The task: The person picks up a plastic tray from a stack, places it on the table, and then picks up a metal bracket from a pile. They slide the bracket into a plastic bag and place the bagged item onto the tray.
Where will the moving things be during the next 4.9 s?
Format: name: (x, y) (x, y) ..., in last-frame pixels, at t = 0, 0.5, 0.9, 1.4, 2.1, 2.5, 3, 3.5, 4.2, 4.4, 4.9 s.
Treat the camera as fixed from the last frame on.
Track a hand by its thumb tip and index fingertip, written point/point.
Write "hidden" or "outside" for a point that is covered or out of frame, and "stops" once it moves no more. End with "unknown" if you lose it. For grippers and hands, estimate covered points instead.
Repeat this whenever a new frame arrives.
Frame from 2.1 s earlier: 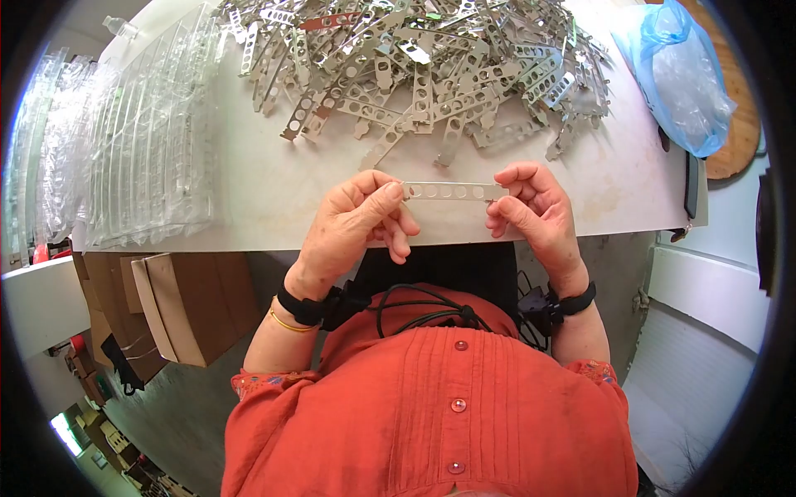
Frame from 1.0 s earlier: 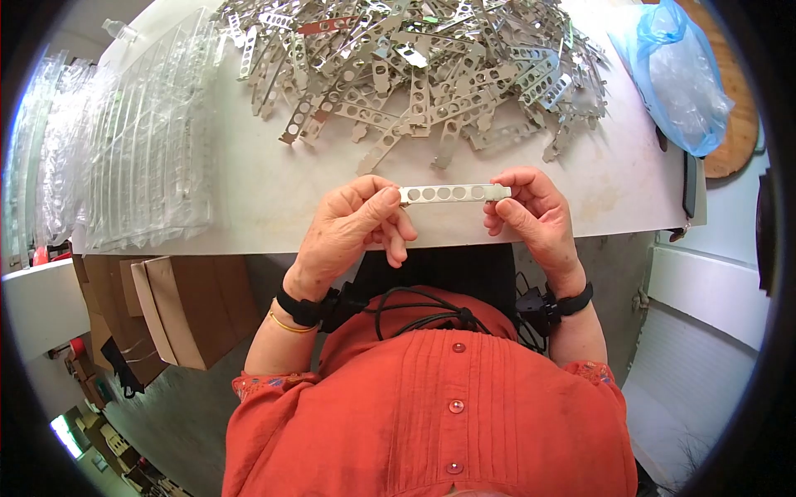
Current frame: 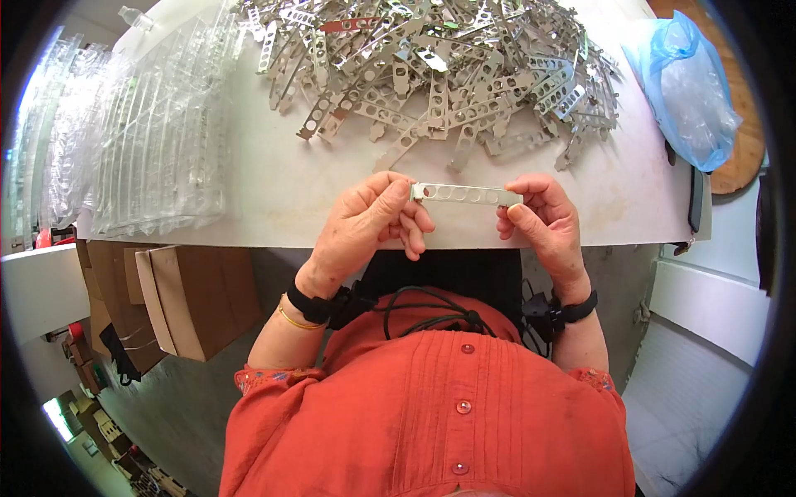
perforated metal bracket: (466, 194) (446, 212) stops
perforated metal bracket: (400, 147) (400, 147) (400, 147) (400, 147) (400, 147) (404, 143) (391, 122) (402, 113) (431, 102) (445, 151) (451, 177)
left hand: (396, 179)/(419, 194) (399, 214)/(404, 216) (402, 212)/(395, 213) (405, 214)/(398, 216) (386, 192)/(367, 183) (384, 170)/(371, 156) (364, 138)/(354, 127) (374, 119)/(369, 123) (386, 107)/(387, 120) (388, 139)/(395, 156) (401, 164)/(407, 179)
right hand: (513, 209)/(511, 188) (495, 223)/(494, 206) (497, 228)/(498, 210) (496, 230)/(500, 210) (502, 221)/(503, 205) (505, 218)/(507, 206) (509, 218)/(509, 207) (508, 217)/(508, 206) (513, 216)/(512, 201) (518, 208)/(519, 176) (498, 190)/(496, 164)

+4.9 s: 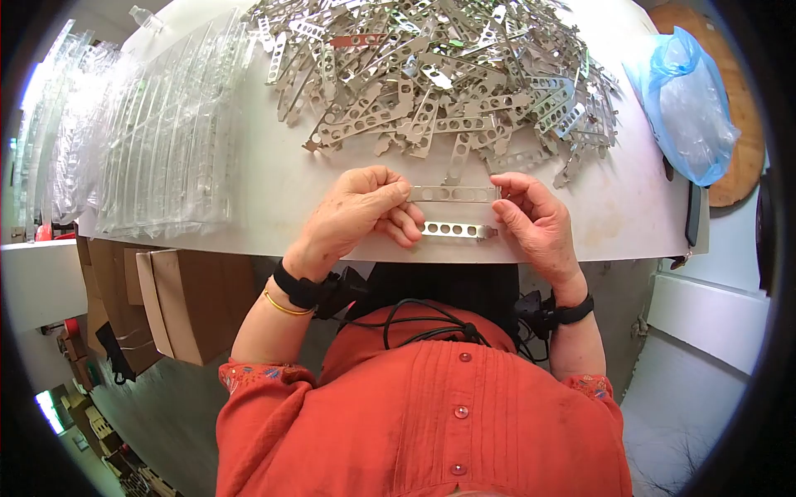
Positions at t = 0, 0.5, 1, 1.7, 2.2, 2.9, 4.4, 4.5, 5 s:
perforated metal bracket: (453, 194) (450, 189) (450, 191) (455, 195) (455, 197) (452, 196) (455, 193) (456, 193) (471, 217)
right hand: (498, 207)/(496, 182) (500, 201)/(499, 181) (501, 204)/(499, 183) (504, 202)/(502, 193) (504, 215)/(505, 204) (499, 217)/(501, 196) (501, 213)/(502, 194) (502, 214)/(502, 194) (528, 203)/(516, 187)

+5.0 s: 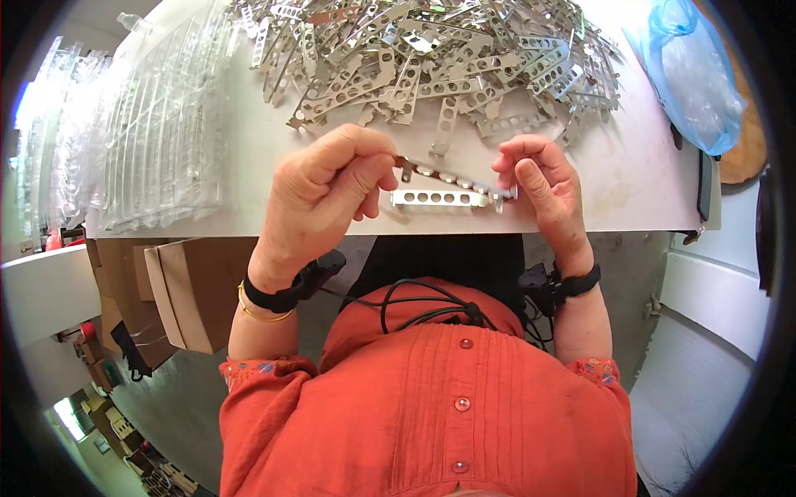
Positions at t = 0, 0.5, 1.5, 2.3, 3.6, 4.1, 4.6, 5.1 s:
perforated metal bracket: (440, 198) (440, 198) (451, 198) (455, 175) (422, 80) (421, 64) (418, 78) (422, 82)
perforated metal bracket: (453, 179) (488, 194) (528, 169) (530, 169) (455, 1) (437, 9) (438, 43) (432, 53)
left hand: (384, 157)/(392, 161) (437, 171)/(458, 165) (452, 202)/(447, 185) (444, 187)/(442, 182) (415, 38)/(399, 39) (393, 18)/(385, 16) (388, 19)/(386, 22) (391, 21)/(393, 27)
right hand: (520, 165)/(508, 149) (515, 192)/(497, 199) (541, 165)/(532, 169) (538, 166)/(532, 171) (469, 16)/(472, 23) outside/(447, 3) (441, 34)/(446, 37) (434, 42)/(437, 45)

